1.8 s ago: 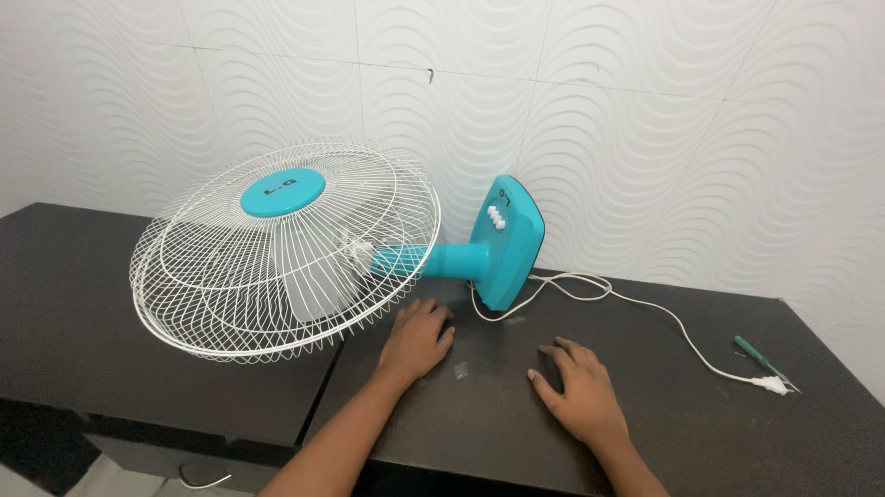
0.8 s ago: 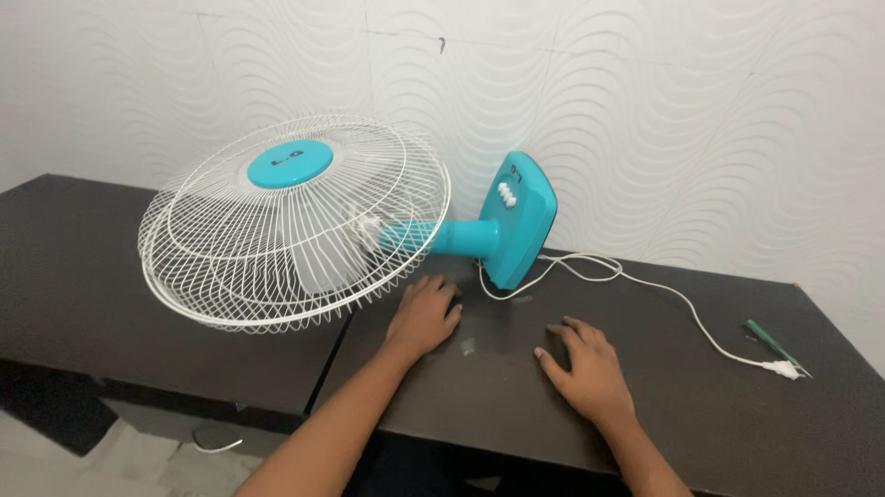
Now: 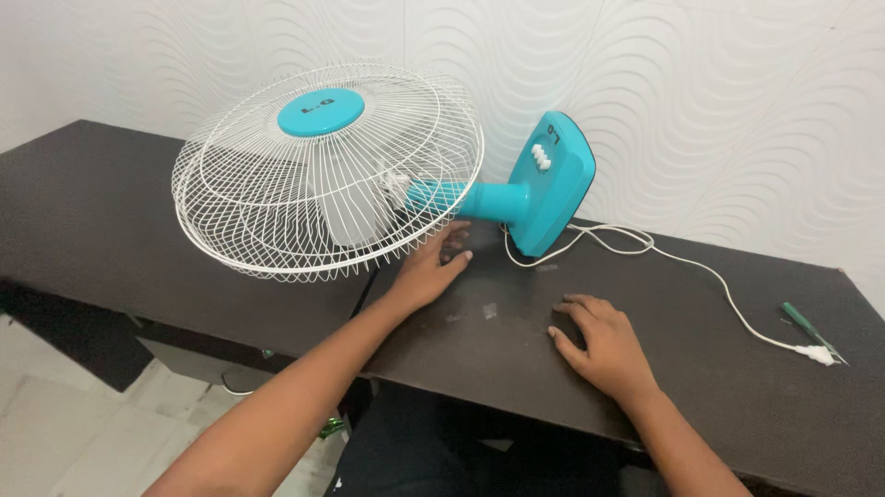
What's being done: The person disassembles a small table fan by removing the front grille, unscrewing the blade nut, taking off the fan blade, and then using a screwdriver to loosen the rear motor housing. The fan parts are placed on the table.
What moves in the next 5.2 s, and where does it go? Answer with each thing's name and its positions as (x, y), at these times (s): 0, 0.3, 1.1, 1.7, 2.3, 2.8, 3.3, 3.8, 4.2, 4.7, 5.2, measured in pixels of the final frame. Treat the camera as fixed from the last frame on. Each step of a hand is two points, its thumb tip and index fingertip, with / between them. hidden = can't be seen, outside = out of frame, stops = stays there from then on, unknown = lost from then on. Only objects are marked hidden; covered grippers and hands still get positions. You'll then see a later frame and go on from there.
white wire front grille with turquoise cap: (324, 144) (324, 144) (324, 144) (338, 128) (290, 59) outside (28, 51) (78, 151) (150, 188) (139, 200) (139, 200)
turquoise table fan body with rear grille: (454, 200) (454, 200) (454, 200) (454, 200) (454, 200) (454, 200) (454, 200) (414, 201) (449, 205) (471, 202) (507, 230)
left hand: (469, 255)/(466, 224) (467, 282)/(471, 256) (371, 227)/(342, 154) (364, 272)/(364, 137) (354, 229)/(279, 86) (205, 140)/(31, 98) outside (25, 246)/(13, 259) (102, 230)/(77, 259) (247, 196)/(222, 167) (303, 251)/(281, 219)
right hand: (554, 332)/(559, 307) (526, 330)/(530, 298) (410, 237)/(458, 167) (411, 225)/(461, 161) (335, 195)/(364, 107) (152, 161)/outside (260, 292)/(238, 207) (329, 286)/(311, 234) (362, 290)/(350, 223) (406, 293)/(423, 254) (462, 343)/(488, 317)

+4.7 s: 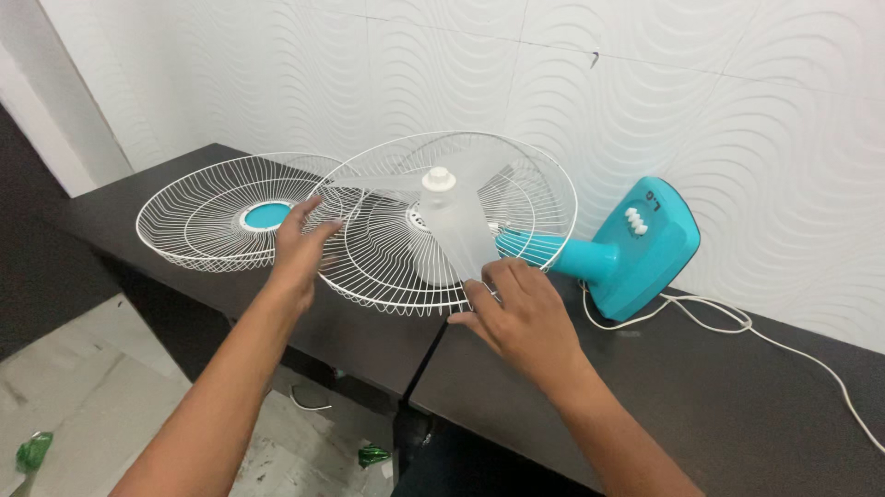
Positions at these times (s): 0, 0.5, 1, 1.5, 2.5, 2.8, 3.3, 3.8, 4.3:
white wire front grille with turquoise cap: (254, 213) (254, 213) (254, 213) (254, 213) (302, 236) (303, 245) stops
turquoise table fan body with rear grille: (519, 246) (551, 275) (618, 289) (611, 286) (603, 279) (606, 281) (600, 286) (647, 289) (647, 289)
white plastic blade nut: (438, 178) (438, 178) (438, 178) (438, 178) (438, 178) (438, 178) (438, 178) (534, 218) (533, 221)
translucent three-wing fan blade: (442, 197) (442, 197) (442, 197) (442, 197) (442, 197) (442, 197) (442, 197) (530, 243) (528, 244)
left hand: (330, 224)/(313, 198) (369, 275)/(354, 246) (499, 293)/(499, 227) (500, 273)/(509, 227) (367, 267)/(376, 264) (380, 241)/(389, 223) (541, 274)/(550, 202) (546, 277)/(551, 185) (547, 275)/(552, 175)
right hand: (454, 324)/(473, 289) (502, 379)/(530, 357) (585, 396)/(614, 378) (591, 399)/(620, 380) (596, 391)/(632, 372) (592, 392)/(629, 373) (592, 297)/(627, 287) (529, 232)/(541, 210) (524, 226)/(538, 208)

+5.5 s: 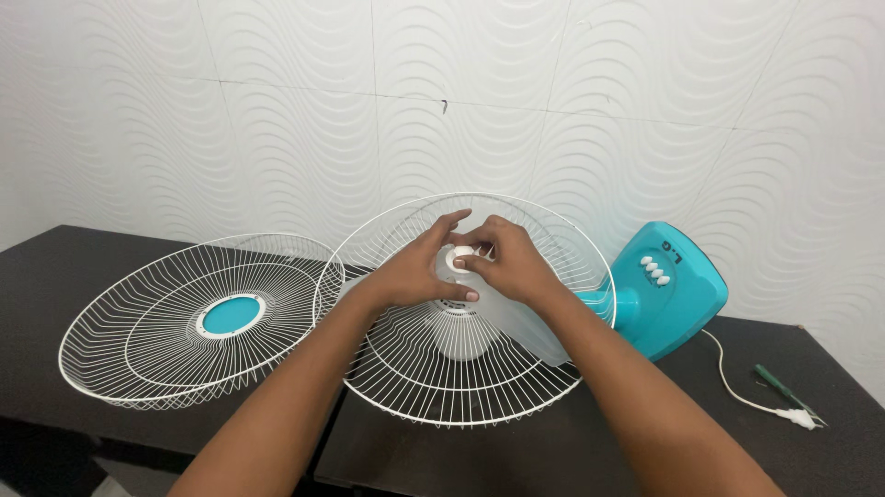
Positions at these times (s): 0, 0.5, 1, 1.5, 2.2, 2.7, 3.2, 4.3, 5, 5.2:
left hand: (475, 304)/(466, 211) (472, 302)/(465, 206) (479, 304)/(467, 208) (471, 306)/(470, 212) (459, 252)/(457, 229) (456, 245)/(462, 226) (458, 250)/(459, 231) (455, 265)/(457, 247) (455, 274)/(443, 258) (458, 280)/(449, 257)
right hand: (459, 264)/(460, 243) (446, 257)/(471, 253) (463, 264)/(464, 246) (446, 254)/(479, 254) (477, 257)/(476, 239) (475, 260)/(473, 237) (467, 263)/(473, 241) (482, 263)/(469, 243) (488, 267)/(479, 258) (488, 269)/(482, 262)

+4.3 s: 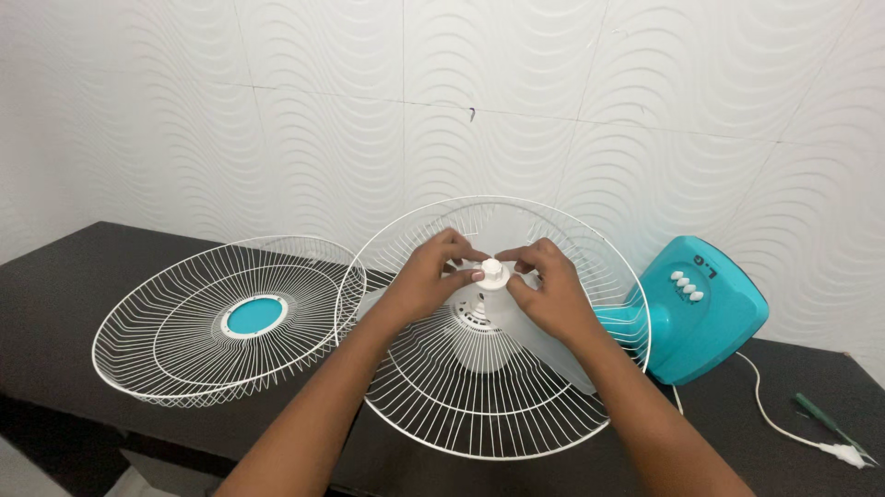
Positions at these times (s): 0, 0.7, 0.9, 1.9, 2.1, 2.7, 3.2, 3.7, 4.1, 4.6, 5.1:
left hand: (483, 283)/(485, 264) (483, 292)/(471, 275) (486, 299)/(477, 274) (486, 304)/(479, 267) (487, 304)/(486, 266) (487, 305)/(479, 268) (488, 305)/(481, 264) (494, 296)/(495, 251) (481, 273)/(483, 260) (489, 301)/(485, 259) (480, 271)/(483, 262)
right hand: (511, 281)/(498, 260) (517, 286)/(508, 276) (516, 288)/(510, 280) (518, 293)/(509, 280) (516, 290)/(512, 277) (519, 294)/(509, 281) (521, 296)/(500, 269) (521, 291)/(511, 269) (518, 288)/(508, 275) stops

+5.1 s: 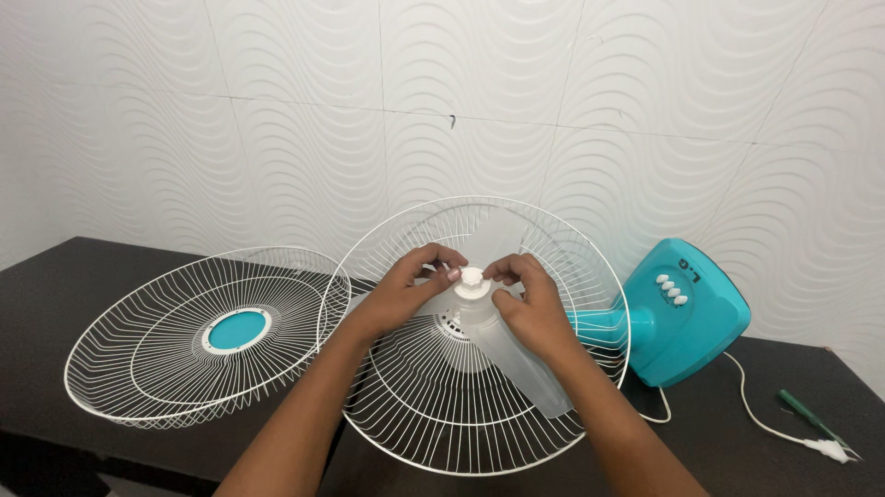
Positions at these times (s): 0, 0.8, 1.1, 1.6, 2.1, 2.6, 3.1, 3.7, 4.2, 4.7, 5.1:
turquoise table fan body with rear grille: (578, 327) (578, 327) (578, 327) (578, 327) (578, 327) (578, 327) (532, 322) (543, 328) (526, 325) (575, 334) (575, 334)
white plastic blade nut: (472, 282) (471, 279) (470, 276) (470, 270) (434, 264) (284, 314) (229, 342) (268, 339) (260, 345) (249, 356) (249, 356)
translucent three-wing fan blade: (477, 306) (477, 306) (477, 306) (477, 306) (477, 306) (477, 306) (477, 306) (477, 306) (477, 306) (477, 306) (493, 328)
left hand: (460, 278)/(463, 268) (465, 300)/(465, 271) (465, 292)/(470, 266) (465, 292)/(467, 264) (444, 274)/(439, 236) (300, 323)/(288, 300) (238, 353)/(226, 348) (274, 354)/(263, 344) (304, 290)/(295, 273) (468, 339)/(458, 298) (493, 326)/(472, 298)
right hand: (497, 295)/(486, 281) (494, 296)/(490, 283) (483, 295)/(478, 269) (469, 294)/(484, 270) (445, 281)/(439, 244) (311, 339)/(300, 313) (296, 335)/(312, 301) (337, 318)/(345, 303) (348, 305)/(342, 277) (522, 330)/(529, 287) (515, 320)/(551, 293)

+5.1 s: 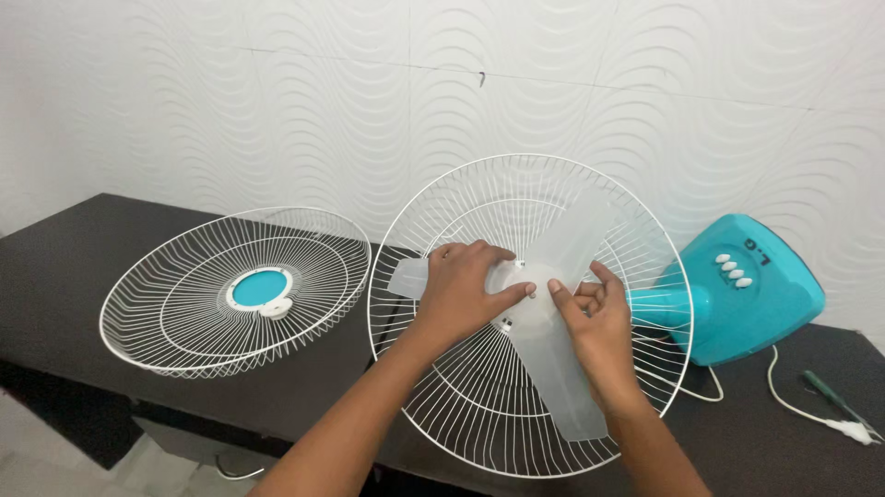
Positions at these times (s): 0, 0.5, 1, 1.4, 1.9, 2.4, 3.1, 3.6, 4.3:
translucent three-wing fan blade: (535, 294) (536, 289) (535, 287) (536, 287) (535, 290) (535, 289) (537, 284) (540, 278) (556, 277)
left hand: (530, 293)/(508, 263) (527, 291)/(515, 263) (525, 289)/(509, 263) (525, 290)/(511, 264) (527, 291)/(509, 265) (526, 287)/(508, 261) (525, 285)/(508, 257) (528, 324)/(512, 245) (538, 325)/(521, 240)
right hand: (552, 289)/(592, 264) (535, 290)/(568, 265) (536, 290)/(563, 271) (537, 287)/(544, 276) (535, 293)/(537, 284) (537, 288)/(531, 281) (538, 280)/(536, 286) (540, 277)/(538, 287) (551, 275)/(548, 284)

